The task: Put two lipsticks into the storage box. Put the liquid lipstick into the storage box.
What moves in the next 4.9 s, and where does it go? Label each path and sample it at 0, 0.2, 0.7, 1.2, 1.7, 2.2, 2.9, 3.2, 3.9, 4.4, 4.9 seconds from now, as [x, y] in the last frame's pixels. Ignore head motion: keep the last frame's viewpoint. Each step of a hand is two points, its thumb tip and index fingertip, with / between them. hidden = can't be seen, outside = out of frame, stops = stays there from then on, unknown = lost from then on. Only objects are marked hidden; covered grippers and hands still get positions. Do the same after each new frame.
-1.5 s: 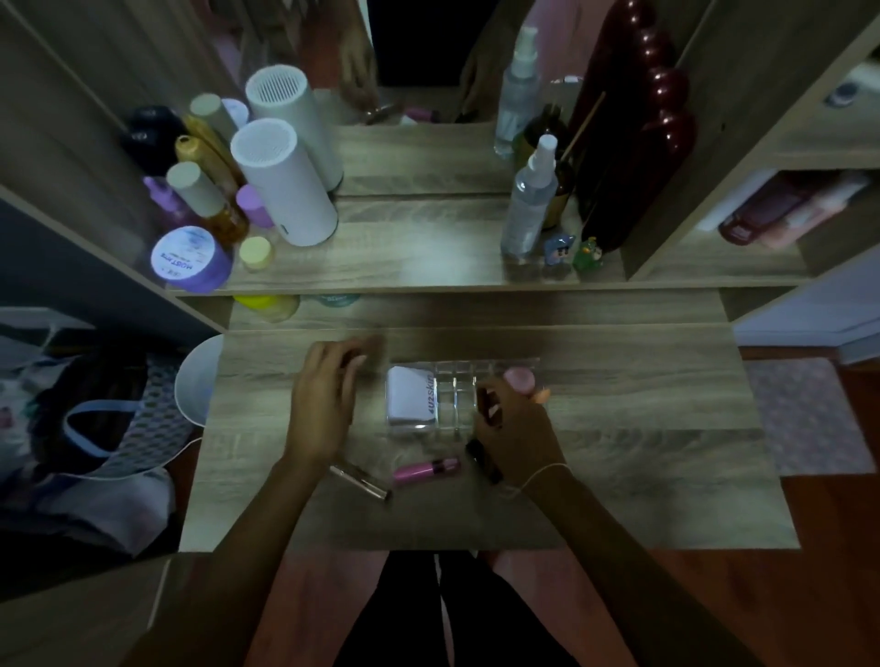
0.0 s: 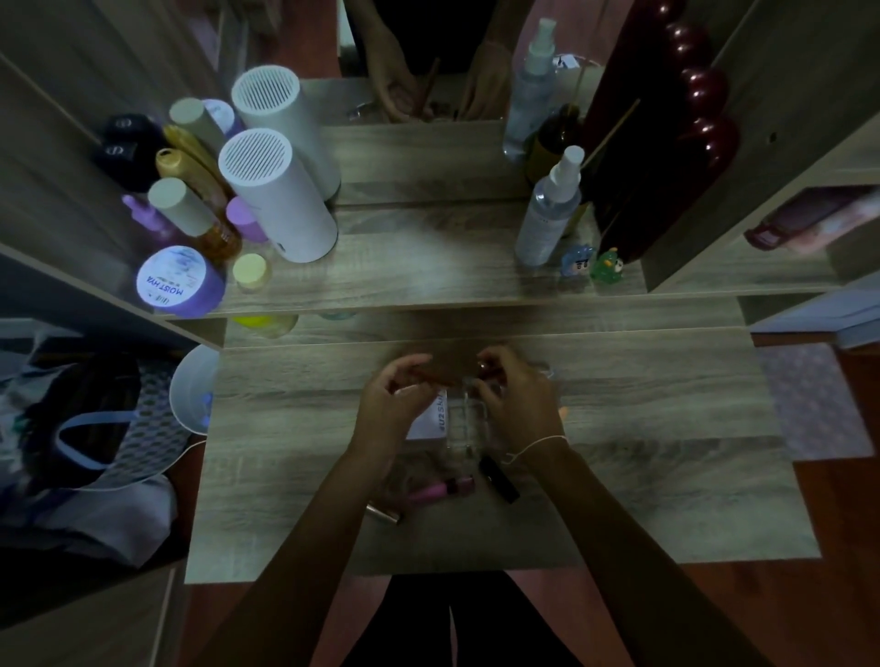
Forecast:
slim red-brown lipstick: [437, 378] [438, 353] [453, 366] [455, 382] [457, 378] stops
metallic liquid lipstick tube: [374, 509] [374, 509] [374, 509] [374, 509] [374, 509] [374, 509] [356, 501] [337, 506] [432, 411] [449, 409] [459, 407]
pink liquid lipstick: [441, 490] [441, 490] [441, 490] [441, 490] [441, 490] [441, 490] [431, 493] [421, 489] [520, 417] [514, 387] [502, 382]
left hand: [433, 387]/[430, 357] [447, 372]/[450, 365] [456, 384]/[456, 366] [456, 395]/[452, 378] [457, 389]/[444, 373] [395, 421]/[384, 406] [368, 489]/[327, 480] [336, 494]/[313, 468] [445, 411]/[439, 409] [465, 413]/[459, 406] [463, 415]/[462, 402]
right hand: [479, 384]/[481, 357] [477, 386]/[478, 361] [481, 385]/[481, 366] [484, 389]/[485, 366] [490, 392]/[494, 364] [486, 416]/[487, 396] [448, 495]/[447, 481] [438, 497]/[439, 477] [526, 429]/[527, 421] [500, 392]/[510, 387] [496, 388]/[502, 380]

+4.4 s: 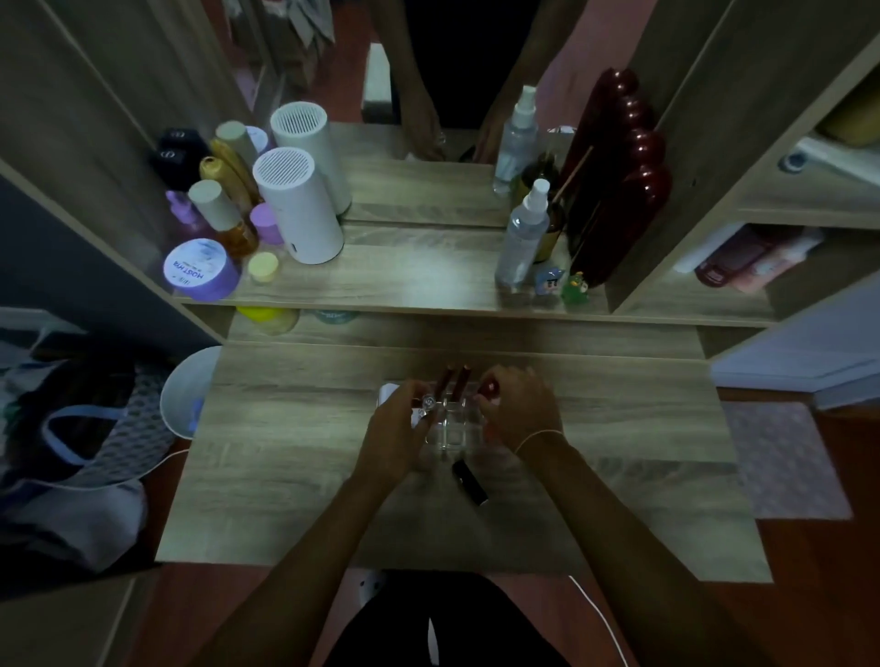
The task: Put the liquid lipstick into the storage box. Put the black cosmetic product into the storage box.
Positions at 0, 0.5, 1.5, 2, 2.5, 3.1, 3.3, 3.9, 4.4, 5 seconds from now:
pink liquid lipstick: [488, 391] [478, 386] [467, 394] stops
black cosmetic tube: [469, 483] [469, 483] [464, 480] [460, 469] [459, 415] [452, 414] stops
left hand: [441, 409]/[437, 402] [440, 412]/[439, 400] [386, 507]/[369, 466] [386, 502]/[369, 457] [386, 501]/[369, 453] [386, 500]/[369, 452] [386, 501]/[369, 453] [355, 458]/[345, 428] [444, 353]/[448, 335] [436, 378]/[438, 369]
right hand: [476, 394]/[485, 391] [472, 393]/[478, 385] [454, 493]/[463, 466] [451, 477]/[458, 458] [454, 427]/[463, 410] [455, 426]/[451, 407] [457, 424]/[453, 407] [474, 394]/[479, 375] [467, 369]/[471, 360] [456, 381]/[456, 372]

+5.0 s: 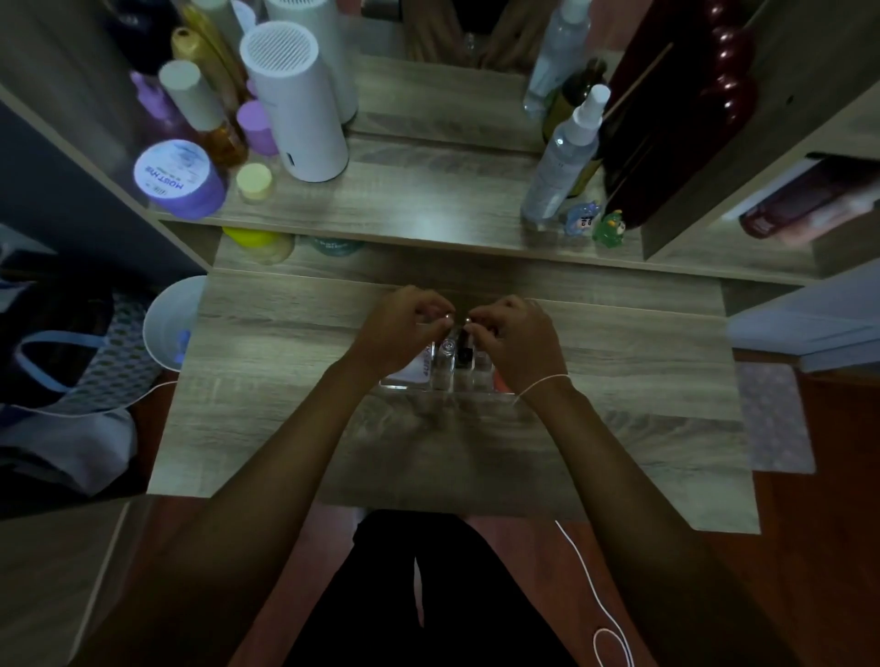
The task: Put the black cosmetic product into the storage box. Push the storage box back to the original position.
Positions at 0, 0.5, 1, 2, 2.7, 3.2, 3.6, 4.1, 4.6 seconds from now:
clear acrylic storage box: [459, 360] [459, 360] [459, 360] [459, 360] [471, 355] [503, 351] [550, 342] [597, 332] [599, 330]
slim red-brown lipstick: [445, 326] [447, 328] [442, 334] [442, 334] [451, 329] [485, 327] [540, 319] [584, 306] [591, 304]
slim red-brown lipstick: [466, 327] [466, 329] [466, 335] [466, 335] [479, 330] [510, 328] [562, 320] [606, 305] [609, 303]
metallic liquid lipstick tube: [447, 347] [447, 347] [447, 347] [447, 347] [458, 343] [492, 338] [549, 329] [593, 316] [596, 315]
pink liquid lipstick: [483, 340] [483, 340] [483, 340] [483, 340] [496, 339] [530, 335] [585, 327] [628, 311] [628, 309]
black cosmetic tube: [465, 353] [465, 353] [465, 353] [465, 353] [473, 353] [505, 350] [556, 341] [601, 328] [603, 326]
left hand: [448, 320]/[451, 311] [451, 323]/[451, 306] [414, 298]/[419, 281] [393, 428]/[378, 381] [394, 422]/[387, 381] [431, 419]/[421, 370] [485, 407]/[476, 360] [536, 389]/[522, 346] [537, 385]/[521, 345]
right hand: [470, 325]/[471, 315] [469, 327]/[471, 315] [489, 308]/[490, 304] [500, 426]/[536, 389] [507, 421]/[547, 389] [536, 417]/[577, 387] [589, 407]/[630, 378] [633, 393]/[670, 363] [633, 393]/[674, 361]

